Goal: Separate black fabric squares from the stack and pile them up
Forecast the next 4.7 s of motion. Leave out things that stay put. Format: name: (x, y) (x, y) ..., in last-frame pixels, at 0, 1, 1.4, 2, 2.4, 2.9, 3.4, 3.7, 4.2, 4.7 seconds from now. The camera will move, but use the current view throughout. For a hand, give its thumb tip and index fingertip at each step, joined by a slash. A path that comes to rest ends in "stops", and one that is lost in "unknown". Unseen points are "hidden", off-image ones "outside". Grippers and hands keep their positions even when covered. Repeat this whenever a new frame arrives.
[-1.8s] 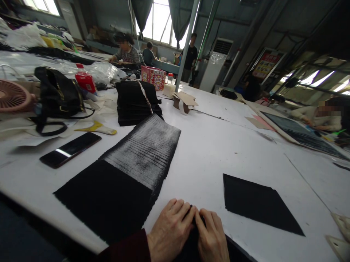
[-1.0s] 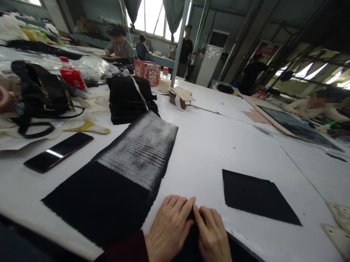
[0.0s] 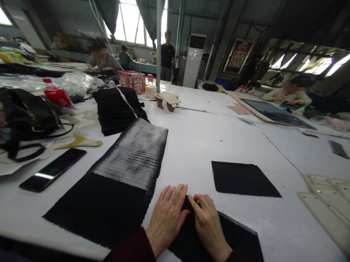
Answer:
black fabric square: (205, 240) (216, 249) (213, 250) (219, 255) (221, 260) (225, 261) (224, 258) (222, 258) (224, 261) outside
left hand: (185, 209)/(190, 189) (188, 213)/(200, 206) (187, 213)/(201, 204) (198, 221)/(208, 206) (207, 227)/(216, 211) (219, 234)/(227, 218) (232, 243)/(241, 226) (237, 247)/(247, 231) (244, 249)/(256, 237) (246, 252)/(257, 237)
right hand: (196, 206)/(187, 196) (206, 211)/(200, 203) (212, 215)/(204, 207) (222, 222)/(211, 211) (233, 228)/(220, 217) (245, 237)/(232, 224) (258, 245)/(244, 232) (263, 248)/(251, 238) (267, 251)/(256, 242) (267, 252)/(258, 244)

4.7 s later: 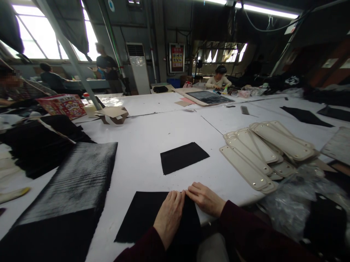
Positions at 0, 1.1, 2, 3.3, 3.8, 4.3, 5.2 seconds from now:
black fabric square: (160, 221) (161, 219) (158, 219) (185, 156) stops
black fabric square: (43, 240) (43, 240) (43, 240) (22, 256) (23, 250) (75, 236) (144, 217)
left hand: (178, 204)/(184, 190) (171, 206)/(179, 193) (129, 209)/(131, 199) (63, 240)/(69, 242) (10, 243)/(26, 243) unknown
right hand: (190, 196)/(186, 195) (200, 202)/(188, 192) (182, 203)/(181, 194) (112, 221)/(103, 223) (72, 234)/(69, 239) (70, 212)/(69, 226) (134, 191)/(133, 191)

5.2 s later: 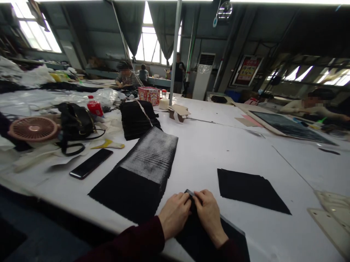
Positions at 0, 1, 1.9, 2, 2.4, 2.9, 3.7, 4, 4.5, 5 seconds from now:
black fabric square: (208, 234) (190, 220) (183, 212) (183, 211) (186, 214) (204, 227) (210, 237) (210, 239) (214, 243) (217, 245)
left hand: (190, 214)/(193, 207) (186, 203)/(189, 191) (185, 201)/(187, 191) (185, 201)/(187, 190) (185, 201)/(187, 189) (187, 201)/(191, 191) (187, 206)/(194, 195) (190, 207)/(196, 197) (194, 212)/(204, 201) (201, 217)/(212, 208)
right hand: (196, 196)/(193, 194) (192, 202)/(186, 193) (192, 202)/(184, 190) (192, 202)/(184, 190) (192, 201)/(184, 189) (194, 200)/(187, 192) (201, 203)/(194, 198) (204, 206)/(197, 202) (214, 213)/(206, 208) (225, 220)/(216, 214)

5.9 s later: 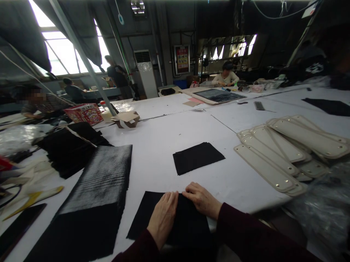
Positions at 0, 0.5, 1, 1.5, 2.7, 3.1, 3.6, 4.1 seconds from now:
black fabric square: (170, 221) (169, 219) (168, 220) (167, 218) (169, 216) (166, 219) (168, 221) (171, 212)
left hand: (171, 206)/(179, 193) (178, 206)/(186, 192) (182, 207)/(190, 193) (183, 208)/(192, 194) (189, 206)/(194, 193) (186, 207)/(190, 194) (137, 202)/(145, 196) (150, 199)/(148, 199)
right hand: (188, 196)/(181, 196) (194, 196)/(188, 196) (197, 196)/(191, 196) (201, 200)/(193, 194) (206, 200)/(200, 198) (198, 205)/(186, 193) (201, 205)/(189, 194) (200, 202)/(195, 196)

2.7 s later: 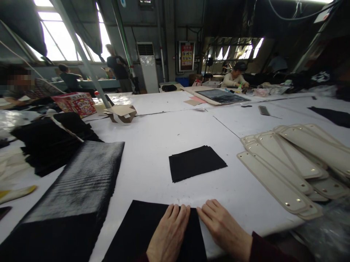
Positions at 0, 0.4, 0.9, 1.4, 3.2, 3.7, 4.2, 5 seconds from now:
black fabric square: (159, 234) (157, 235) (161, 237) (165, 227) (198, 163) stops
black fabric square: (49, 240) (49, 240) (49, 240) (49, 240) hidden (77, 258) (151, 238) (136, 240)
left hand: (183, 225)/(190, 208) (180, 227)/(185, 210) (119, 217)/(131, 207) (136, 214)/(134, 213) unknown
right hand: (205, 219)/(197, 215) (194, 226)/(181, 209) (198, 226)/(185, 211) (197, 221)/(192, 214) (70, 248)/(69, 255) (105, 199)/(95, 224) (134, 210)/(138, 211) (127, 215)/(118, 209)

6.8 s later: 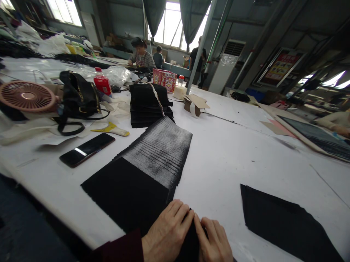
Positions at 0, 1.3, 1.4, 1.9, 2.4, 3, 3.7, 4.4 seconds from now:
black fabric square: (191, 250) (198, 261) outside outside outside (191, 261) stops
left hand: (189, 226)/(197, 215) (189, 223)/(196, 223) (189, 223)/(195, 225) (190, 226)/(196, 225) (189, 227)/(194, 226) (188, 226)/(194, 219) (188, 225)/(195, 216) (187, 222)/(194, 214)
right hand: (203, 233)/(193, 214) (206, 232)/(199, 212) (205, 230)/(198, 213) (204, 225)/(199, 217) (199, 217)/(193, 214) (200, 225)/(192, 213) (196, 228)/(189, 212) (196, 227)/(190, 213)

